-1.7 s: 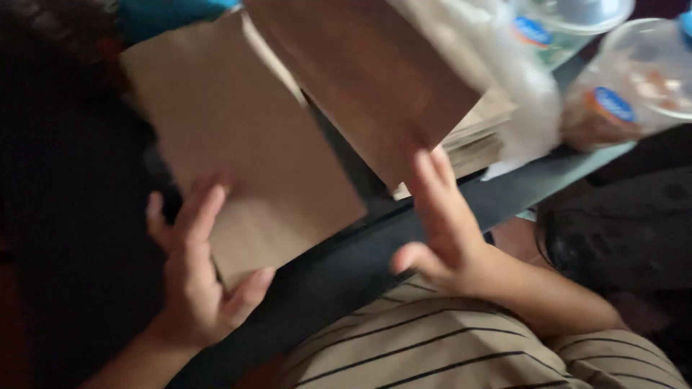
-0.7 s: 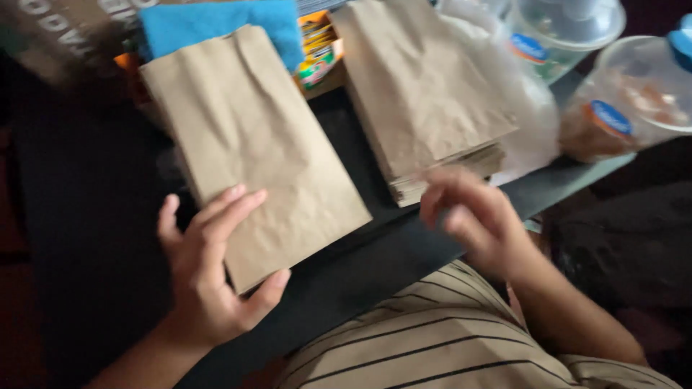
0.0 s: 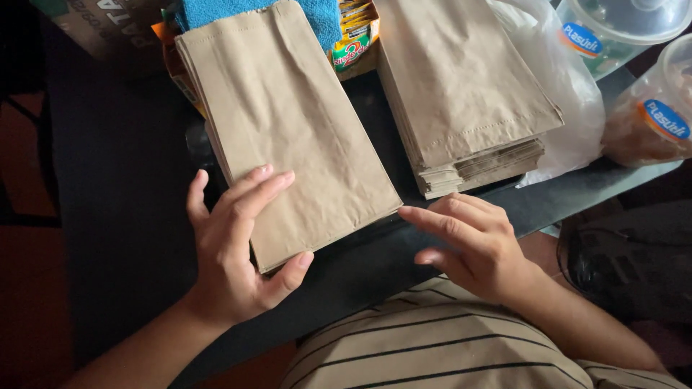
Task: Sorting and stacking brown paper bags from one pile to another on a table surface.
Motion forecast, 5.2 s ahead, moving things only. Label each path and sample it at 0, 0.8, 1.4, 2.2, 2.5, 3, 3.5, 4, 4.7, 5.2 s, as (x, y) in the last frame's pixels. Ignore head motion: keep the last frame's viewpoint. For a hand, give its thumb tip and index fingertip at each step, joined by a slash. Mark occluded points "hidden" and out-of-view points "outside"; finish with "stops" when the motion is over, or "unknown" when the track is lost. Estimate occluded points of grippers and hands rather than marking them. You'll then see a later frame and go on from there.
brown paper bag: (287, 132) (287, 132) (286, 132) (474, 65) (473, 67) (473, 67) (473, 67) (473, 67) (473, 67) hidden
brown paper bag: hidden hidden hidden (294, 134) (294, 134) (294, 134) (294, 134) (294, 134) (303, 92) (502, 49)
left hand: (309, 256)/(281, 191) (308, 256)/(279, 187) (312, 263)/(268, 181) (310, 250)/(300, 205) (311, 249)/(302, 206) (315, 241)/(305, 197) (309, 243)/(300, 200) (309, 245)/(300, 201) (308, 259)/(255, 178) (311, 252)/(298, 192)
right hand: (420, 260)/(405, 212) (408, 254)/(406, 205) (337, 320)/(333, 228) (497, 179)/(486, 117) (563, 312)/(504, 313) unknown

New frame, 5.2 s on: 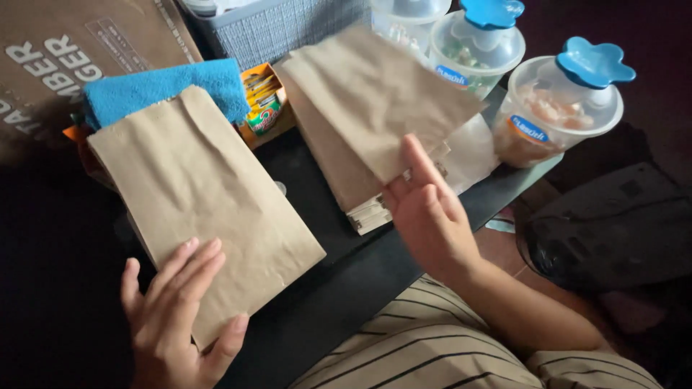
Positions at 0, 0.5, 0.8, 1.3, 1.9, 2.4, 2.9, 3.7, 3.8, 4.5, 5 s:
brown paper bag: (378, 99) (364, 115) (364, 115) (364, 115) (364, 115) (364, 115) hidden hidden hidden hidden hidden
brown paper bag: (203, 211) (203, 211) (203, 211) (203, 211) (203, 211) (271, 120) (371, 110) (354, 127) stops
left hand: (239, 315)/(220, 260) (243, 310)/(224, 259) (242, 308)/(222, 258) (242, 305)/(223, 256) (242, 312)/(219, 256) (242, 321)/(191, 266) (241, 310)/(239, 266) (241, 304)/(232, 259) (245, 306)/(235, 259) (250, 308)/(238, 261) (250, 321)/(208, 253)
right hand: (426, 190)/(408, 139) (409, 253)/(373, 214) (353, 306)/(330, 255) (341, 317)/(324, 254) (308, 332)/(291, 274) (360, 278)/(365, 197) (432, 188)/(414, 143) (353, 285)/(331, 269) (355, 286)/(332, 267) (349, 284)/(327, 267) (326, 361)/(297, 267)

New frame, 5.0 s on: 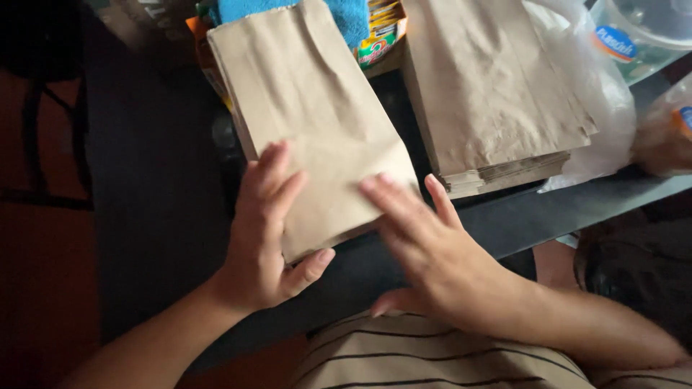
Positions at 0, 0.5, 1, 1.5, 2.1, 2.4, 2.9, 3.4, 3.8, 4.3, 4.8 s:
brown paper bag: (314, 128) (567, 46) (499, 82) (499, 82) hidden hidden hidden hidden hidden hidden hidden
brown paper bag: hidden (314, 135) (314, 135) (315, 131) (509, 52) (514, 76) (492, 82) (492, 82) (492, 82) (492, 82) hidden
brown paper bag: hidden hidden hidden hidden (313, 137) (313, 137) (313, 137) (313, 137) (309, 131) (316, 131) (468, 62)
left hand: (325, 253)/(301, 176) (334, 240)/(326, 201) (327, 260)/(322, 223) (315, 229)/(301, 249) (308, 242)/(297, 179) (313, 272)/(298, 189) (320, 269)/(299, 190) (319, 263)/(300, 192) (322, 248)/(301, 195) (323, 218)/(322, 201) (315, 255)/(298, 212)
right hand: (379, 312)/(379, 215) (579, 194)/(589, 113) (529, 231)/(488, 181) (375, 249)/(374, 220) (580, 139)/(659, 83) (549, 138)/(613, 83) (456, 228)/(471, 231) (418, 238)/(411, 219) (389, 248)/(393, 202) (371, 237)/(361, 223) (529, 155)/(514, 180)

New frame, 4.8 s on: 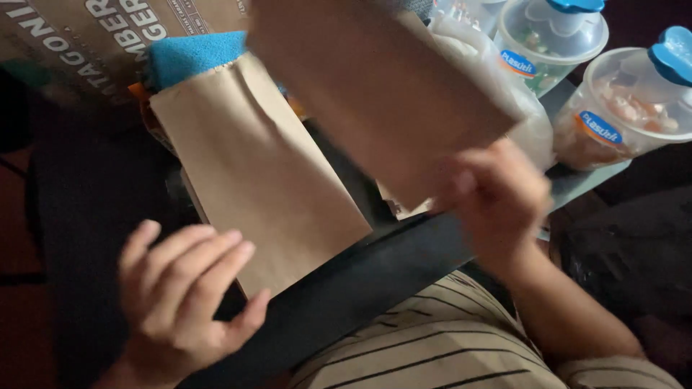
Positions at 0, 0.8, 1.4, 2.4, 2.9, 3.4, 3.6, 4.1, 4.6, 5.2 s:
brown paper bag: (378, 92) (408, 105) (408, 105) hidden hidden hidden hidden hidden hidden hidden
brown paper bag: (259, 175) (259, 175) (248, 169) (416, 91) (414, 103) (412, 97) (407, 94) stops
brown paper bag: hidden hidden hidden (254, 175) (254, 175) (254, 175) (254, 175) (254, 175) (252, 170) (250, 146)
left hand: (266, 285)/(245, 247) (266, 286)/(260, 255) (264, 278)/(258, 250) (267, 273)/(258, 224) (268, 277)/(267, 237) (279, 290)/(270, 240) (279, 290)/(269, 236) (277, 286)/(268, 234) (277, 285)/(270, 234) (256, 277)/(218, 236)
right hand: (451, 164)/(443, 188) (436, 192)/(430, 187) (322, 286)/(322, 263) (426, 213)/(440, 142) (391, 218)/(383, 198) (381, 190)/(381, 186) (378, 207)/(378, 191) (371, 240)/(364, 237) (371, 232)/(359, 226) (324, 291)/(327, 230)

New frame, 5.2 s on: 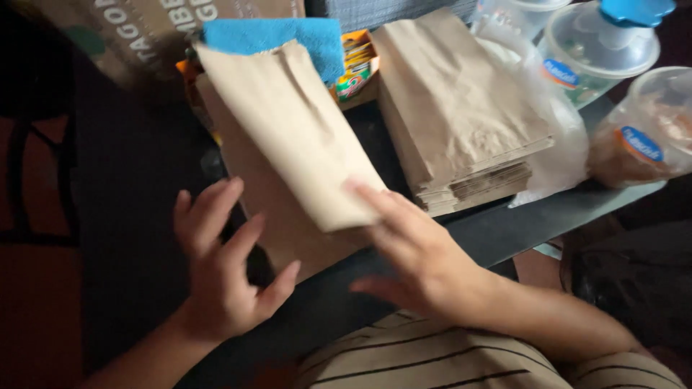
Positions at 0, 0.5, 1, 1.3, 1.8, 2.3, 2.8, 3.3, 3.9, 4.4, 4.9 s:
brown paper bag: (297, 135) (474, 95) (466, 97) (466, 97) (466, 97) (466, 97) hidden hidden hidden hidden hidden
brown paper bag: (276, 200) (276, 200) (276, 200) (276, 200) (276, 200) (296, 160) (520, 54) (502, 87) (488, 95) (467, 102) (467, 102)
left hand: (292, 265)/(261, 220) (311, 285)/(308, 248) (312, 275)/(313, 242) (310, 272)/(311, 238) (306, 272)/(308, 237) (313, 284)/(290, 234) (315, 270)/(297, 228) (320, 267)/(308, 231) stops
right hand: (355, 286)/(366, 226) (491, 188)/(508, 124) (522, 251)/(488, 209) (419, 263)/(408, 232) (414, 261)/(403, 230) (371, 305)/(354, 237) (523, 213)/(534, 128) (519, 207)/(522, 136) (500, 225)/(479, 158) (426, 280)/(414, 241) (409, 270)/(397, 232)

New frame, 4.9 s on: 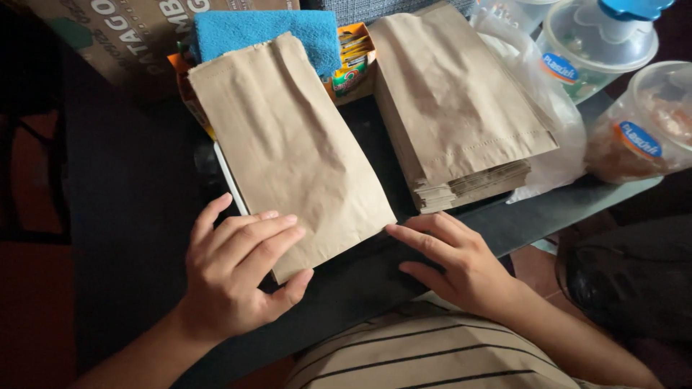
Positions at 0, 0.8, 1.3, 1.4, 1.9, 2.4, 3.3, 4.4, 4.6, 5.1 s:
brown paper bag: (290, 155) (287, 154) (493, 9) (521, 17) (476, 90) (471, 91) (471, 91) hidden hidden hidden
brown paper bag: hidden hidden (296, 158) (296, 158) (296, 158) (296, 158) (356, 102) (475, 94) stops
left hand: (310, 265)/(302, 230) (309, 270)/(300, 227) (310, 265)/(299, 222) (311, 267)/(305, 227) (316, 261)/(308, 226) (318, 255)/(311, 226) (314, 270)/(282, 243) (297, 261)/(302, 241) (276, 243)/(301, 243) (295, 266)/(304, 246)
right hand: (402, 267)/(390, 228) (369, 296)/(366, 239) (540, 215)/(530, 122) (550, 214)/(538, 127) (490, 229)/(478, 165) (413, 255)/(397, 231) (434, 260)/(453, 170) (503, 247)/(506, 175) (464, 260)/(460, 224) (354, 309)/(345, 253)

